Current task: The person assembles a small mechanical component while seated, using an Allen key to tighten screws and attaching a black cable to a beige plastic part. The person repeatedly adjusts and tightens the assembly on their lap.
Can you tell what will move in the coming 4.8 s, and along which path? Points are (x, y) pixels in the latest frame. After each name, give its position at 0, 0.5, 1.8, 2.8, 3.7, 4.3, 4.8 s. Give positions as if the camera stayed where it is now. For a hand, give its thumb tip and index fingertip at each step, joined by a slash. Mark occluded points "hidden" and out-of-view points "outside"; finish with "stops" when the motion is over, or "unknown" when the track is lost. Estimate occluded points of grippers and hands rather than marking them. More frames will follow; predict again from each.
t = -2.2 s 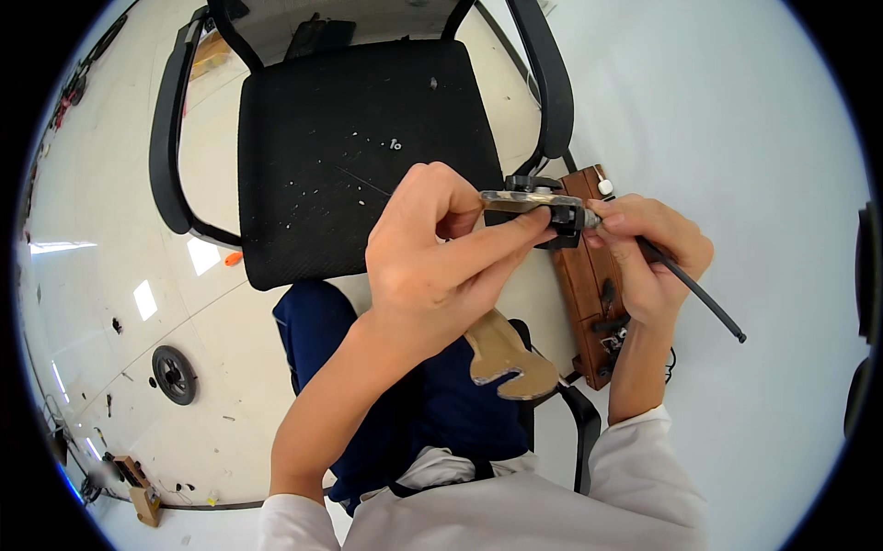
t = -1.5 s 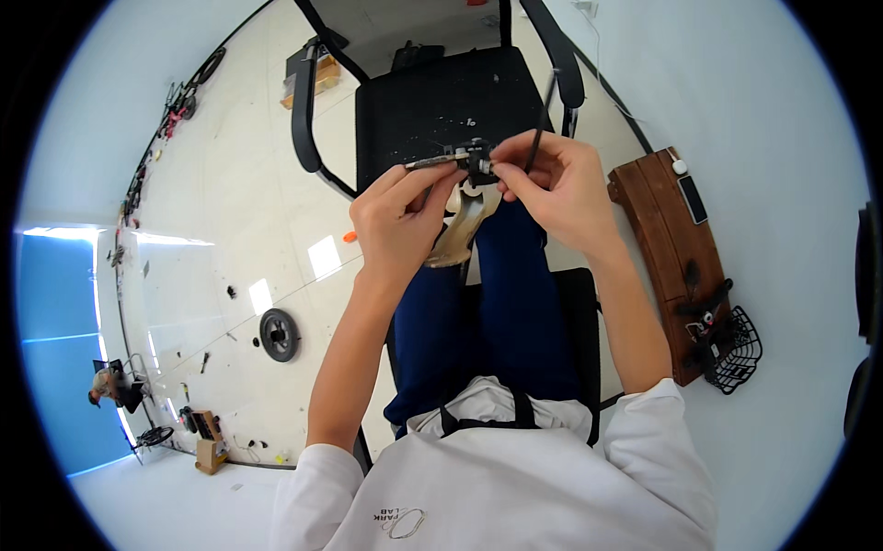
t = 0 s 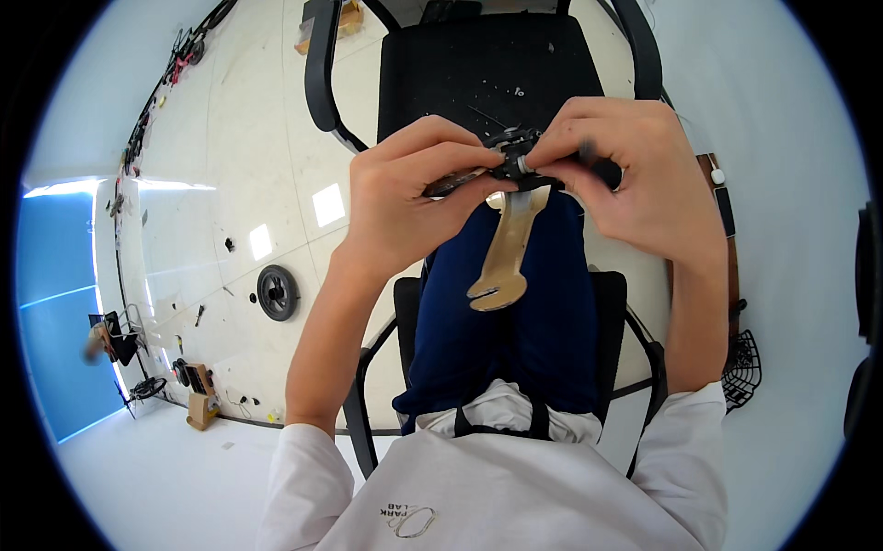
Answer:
black Allen key: (589, 152) (584, 124) (585, 80) (551, 213) (524, 213) (503, 168) (561, 90)
beige bicycle fork with brake caliper and grey stem: (516, 223) (515, 238) (512, 246) (518, 227) (532, 224) (532, 218) (544, 226)
left hand: (488, 180)/(491, 157) (524, 196)/(525, 167) (536, 194)/(519, 168) (481, 192)/(475, 171) (473, 191)/(467, 165) (474, 178)/(469, 154) (495, 175)/(497, 159)
right hand: (553, 166)/(549, 156) (542, 170)/(537, 112) (563, 157)/(557, 137) (539, 163)/(537, 153) (566, 160)/(555, 146) (562, 159)/(558, 152) (556, 156)/(573, 166)

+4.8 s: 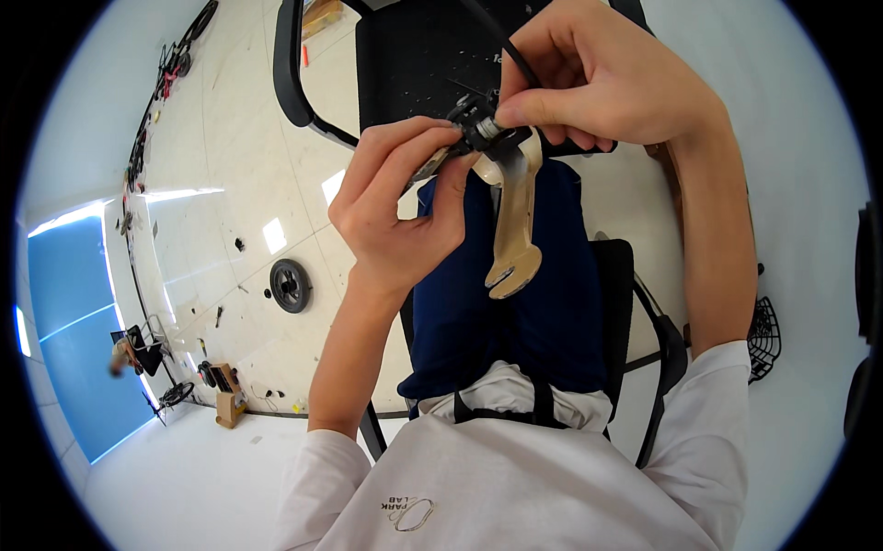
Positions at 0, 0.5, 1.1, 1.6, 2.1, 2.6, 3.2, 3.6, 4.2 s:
black Allen key: (508, 47) (477, 48) (478, 54) (475, 55) (517, 110) (560, 186) (496, 73) (545, 149) (485, 72)
beige bicycle fork with brake caliper and grey stem: (516, 200) (511, 212) (497, 220) (492, 233) (483, 221) (487, 228) (486, 225) (473, 227) (483, 229)
left hand: (458, 150)/(452, 134) (477, 182)/(461, 139) (493, 152)/(483, 135) (506, 150)/(499, 137) (482, 143)/(473, 130) (492, 147)/(483, 133) (491, 153)/(486, 139) (466, 148)/(459, 135) (486, 150)/(483, 135)
right hand: (511, 121)/(536, 131) (489, 140)/(529, 155) (480, 77)/(506, 139) (489, 86)/(547, 138) (514, 99)/(499, 86) (570, 252)/(553, 208) (429, 29)/(445, 42) (558, 203)/(581, 220) (400, 5)/outside

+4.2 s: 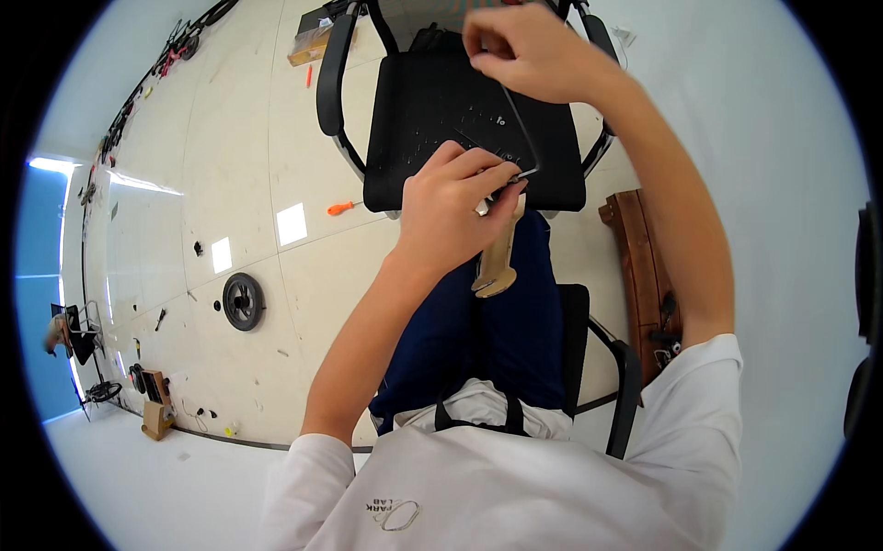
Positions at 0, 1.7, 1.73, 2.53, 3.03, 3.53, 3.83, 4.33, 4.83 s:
black Allen key: (523, 128) (548, 210) (546, 189) (536, 169) (528, 139) (509, 127) (511, 132) (505, 100) (498, 121)
beige bicycle fork with brake caliper and grey stem: (499, 244) (491, 241) (491, 248) (484, 248) (488, 247) (489, 232) (489, 232) (480, 213) (470, 192)
left hand: (512, 184)/(514, 173) (505, 178)/(508, 167) (510, 181)/(512, 169) (507, 180)/(508, 170) (512, 197)/(507, 173) (500, 182)/(490, 156) (506, 178)/(495, 152) (497, 168)/(486, 136) (468, 156)/(472, 116)
right hand: (480, 60)/(483, 53) (559, 260)/(521, 274) (554, 221)/(515, 229) (541, 147)/(540, 184) (522, 97)/(509, 98) (514, 181)/(483, 167) (464, 79)/(451, 79) (499, 99)/(485, 93) (502, 123)/(502, 113)

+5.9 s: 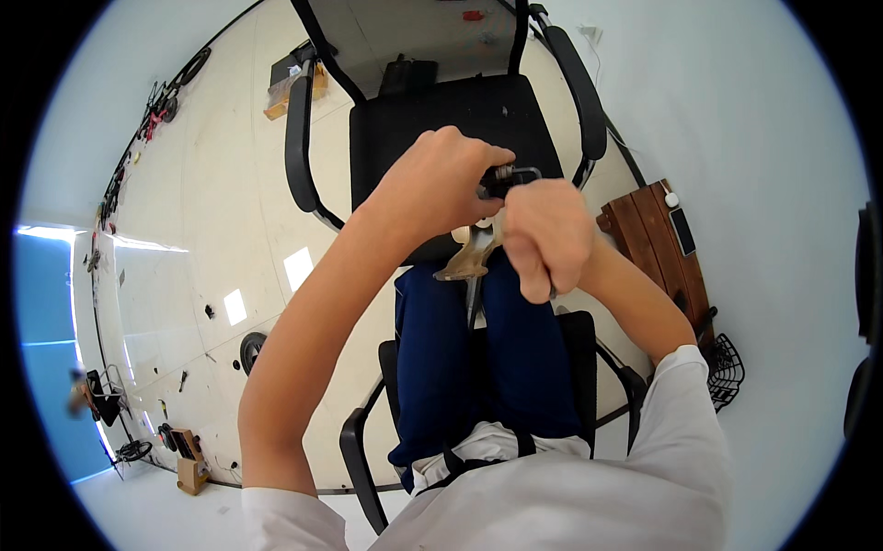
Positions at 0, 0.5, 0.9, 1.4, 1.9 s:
black Allen key: (538, 186) (519, 143) (342, 116) (285, 133) (351, 152)
beige bicycle fork with brake caliper and grey stem: (477, 242) (476, 215) (422, 195) (413, 170) (446, 151)
left hand: (483, 197)/(503, 157) (481, 173)/(467, 144) (373, 157)/(356, 150) (341, 150)/(337, 148) (402, 160)/(394, 169)
right hand: (494, 236)/(512, 234) (485, 121)/(497, 113) (445, 274)/(462, 264) (468, 220)/(481, 210) (518, 189)/(539, 187)

